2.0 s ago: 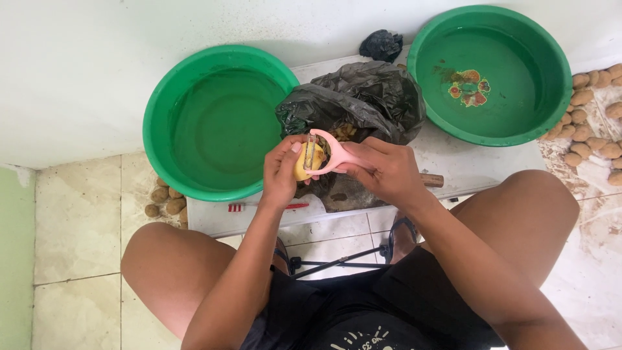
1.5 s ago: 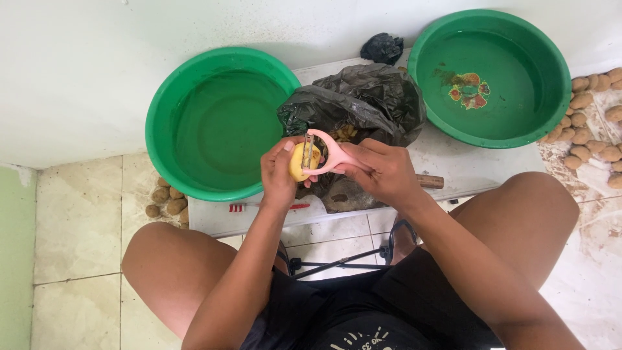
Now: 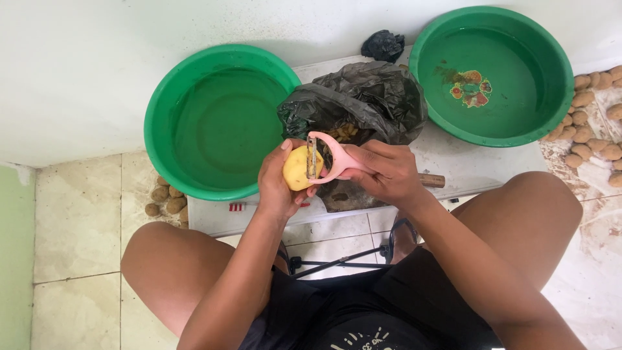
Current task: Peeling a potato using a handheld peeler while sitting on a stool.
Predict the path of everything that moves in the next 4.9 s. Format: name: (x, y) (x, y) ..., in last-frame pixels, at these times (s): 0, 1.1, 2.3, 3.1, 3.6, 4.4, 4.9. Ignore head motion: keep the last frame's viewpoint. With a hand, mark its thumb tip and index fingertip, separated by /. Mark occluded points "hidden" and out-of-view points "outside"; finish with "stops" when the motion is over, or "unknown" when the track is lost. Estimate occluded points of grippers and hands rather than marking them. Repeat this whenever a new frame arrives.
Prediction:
peeled yellow potato: (301, 167) (297, 171) (301, 183) (292, 163) (300, 167) (294, 164) (299, 155)
pink Y-shaped peeler: (338, 159) (338, 163) (346, 168) (333, 152) (341, 153) (330, 151) (335, 144)
left hand: (285, 143)/(309, 147) (281, 145)/(306, 150) (296, 154)/(326, 168) (265, 153)/(290, 140) (278, 133)/(318, 178) (267, 156)/(293, 143) (274, 143)/(297, 136)
right hand: (343, 169)/(343, 151) (342, 173)/(342, 152) (350, 176)/(348, 154) (338, 161)/(336, 146) (347, 159)/(343, 142) (337, 157)/(329, 145) (338, 150)/(334, 137)

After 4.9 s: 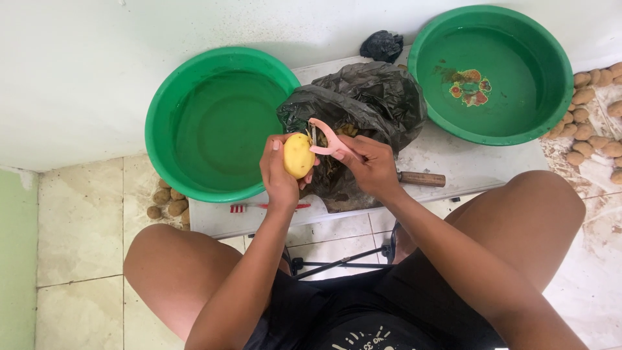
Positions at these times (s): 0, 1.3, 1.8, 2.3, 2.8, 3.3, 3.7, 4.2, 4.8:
peeled yellow potato: (298, 156) (289, 146) (295, 144) (300, 152) (299, 159) (301, 160) (304, 165) (302, 166) (272, 157)
pink Y-shaped peeler: (334, 144) (345, 132) (354, 126) (337, 146) (334, 148) (338, 150) (343, 153) (345, 153) (371, 123)
left hand: (273, 143)/(297, 136) (269, 134)/(286, 128) (275, 132)/(291, 126) (283, 138)/(303, 130) (285, 143)/(305, 139) (288, 144)/(310, 141) (292, 146)/(316, 144) (289, 147)/(308, 142) (251, 140)/(269, 129)
right hand: (337, 150)/(334, 137) (362, 138)/(355, 129) (354, 140)/(352, 123) (344, 154)/(342, 138) (343, 158)/(338, 140) (348, 155)/(341, 138) (351, 157)/(345, 140) (354, 158)/(348, 139) (378, 135)/(377, 116)

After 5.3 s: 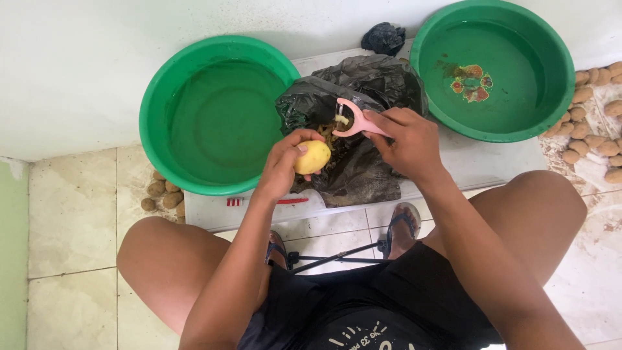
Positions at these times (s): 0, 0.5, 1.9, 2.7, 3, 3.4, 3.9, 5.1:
peeled yellow potato: (311, 157) (332, 179) (309, 140) (308, 149) (306, 149) (303, 148) (286, 138) (290, 134)
pink Y-shaped peeler: (360, 122) (347, 134) (343, 143) (341, 142) (340, 145) (339, 144) (350, 133) (355, 133)
left hand: (305, 148)/(320, 139) (338, 163)/(331, 134) (322, 153)/(309, 119) (327, 160)/(310, 127) (326, 157)/(306, 128) (323, 156)/(301, 127) (305, 149)/(282, 118) (307, 141)/(284, 116)
right hand: (368, 131)/(365, 114) (357, 145)/(352, 130) (346, 152)/(350, 118) (347, 155)/(346, 135) (349, 157)/(347, 136) (349, 157)/(346, 133) (358, 148)/(358, 126) (364, 149)/(362, 130)

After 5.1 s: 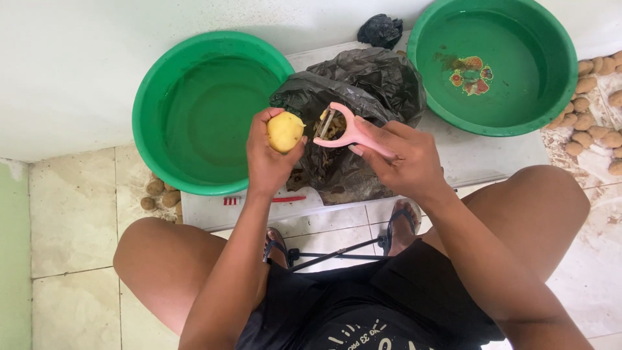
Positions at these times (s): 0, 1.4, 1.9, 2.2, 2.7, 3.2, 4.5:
peeled yellow potato: (285, 131) (296, 134) (297, 129) (302, 134) (291, 132) (305, 136) (308, 155)
pink Y-shaped peeler: (350, 130) (345, 132) (349, 131) (345, 134) (350, 127) (343, 138) (344, 147)
left hand: (302, 139)/(279, 113) (313, 151)/(294, 111) (312, 148)/(289, 107) (316, 152)/(299, 113) (304, 144)/(292, 112) (318, 149)/(305, 118) (326, 167)/(304, 135)
right hand: (360, 146)/(357, 126) (351, 146)/(349, 119) (354, 145)/(353, 122) (350, 147)/(349, 124) (358, 142)/(357, 119) (349, 150)/(345, 127) (354, 154)/(347, 135)

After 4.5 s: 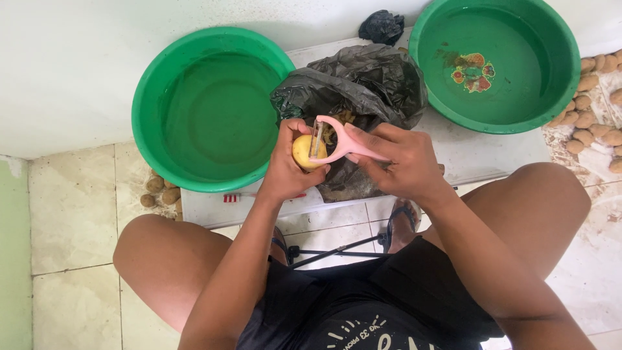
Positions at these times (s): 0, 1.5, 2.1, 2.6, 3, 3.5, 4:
peeled yellow potato: (308, 152) (303, 141) (308, 137) (311, 144) (298, 136) (309, 146) (290, 134)
pink Y-shaped peeler: (344, 144) (343, 141) (349, 137) (348, 140) (360, 133) (347, 140) (363, 130)
left hand: (326, 164)/(304, 132) (328, 145)/(294, 126) (324, 148)/(307, 118) (325, 157)/(314, 124) (317, 148)/(298, 114) (324, 162)/(312, 124) (310, 147)/(290, 111)
right hand: (354, 151)/(347, 131) (352, 151)/(349, 128) (358, 149)/(353, 127) (358, 150)/(353, 132) (371, 143)/(363, 124) (359, 152)/(351, 131) (374, 142)/(368, 121)

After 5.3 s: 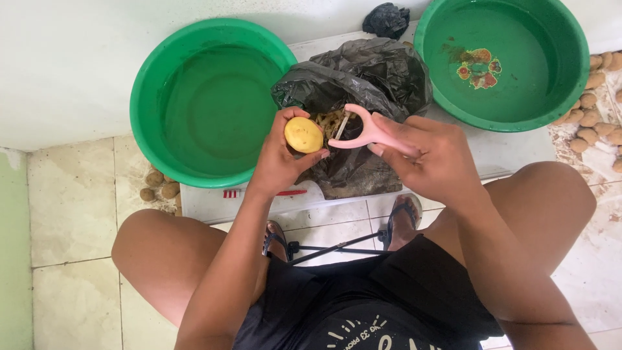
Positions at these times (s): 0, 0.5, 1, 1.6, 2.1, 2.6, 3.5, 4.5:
peeled yellow potato: (303, 134) (311, 138) (306, 134) (303, 126) (307, 130) (280, 118) (280, 113) (297, 128)
pink Y-shaped peeler: (368, 131) (347, 142) (349, 135) (348, 134) (348, 134) (356, 127) (345, 136) (340, 136)
left hand: (326, 153)/(305, 117) (329, 155)/(313, 122) (328, 149)/(303, 111) (328, 148)/(299, 96) (334, 144)/(294, 105) (312, 133)/(270, 98) (262, 115)/(266, 96) (276, 125)/(287, 107)
right hand: (382, 146)/(373, 122) (361, 154)/(350, 134) (359, 149)/(354, 128) (357, 148)/(354, 125) (357, 151)/(357, 127) (367, 144)/(365, 121) (357, 151)/(354, 129) (349, 155)/(350, 129)

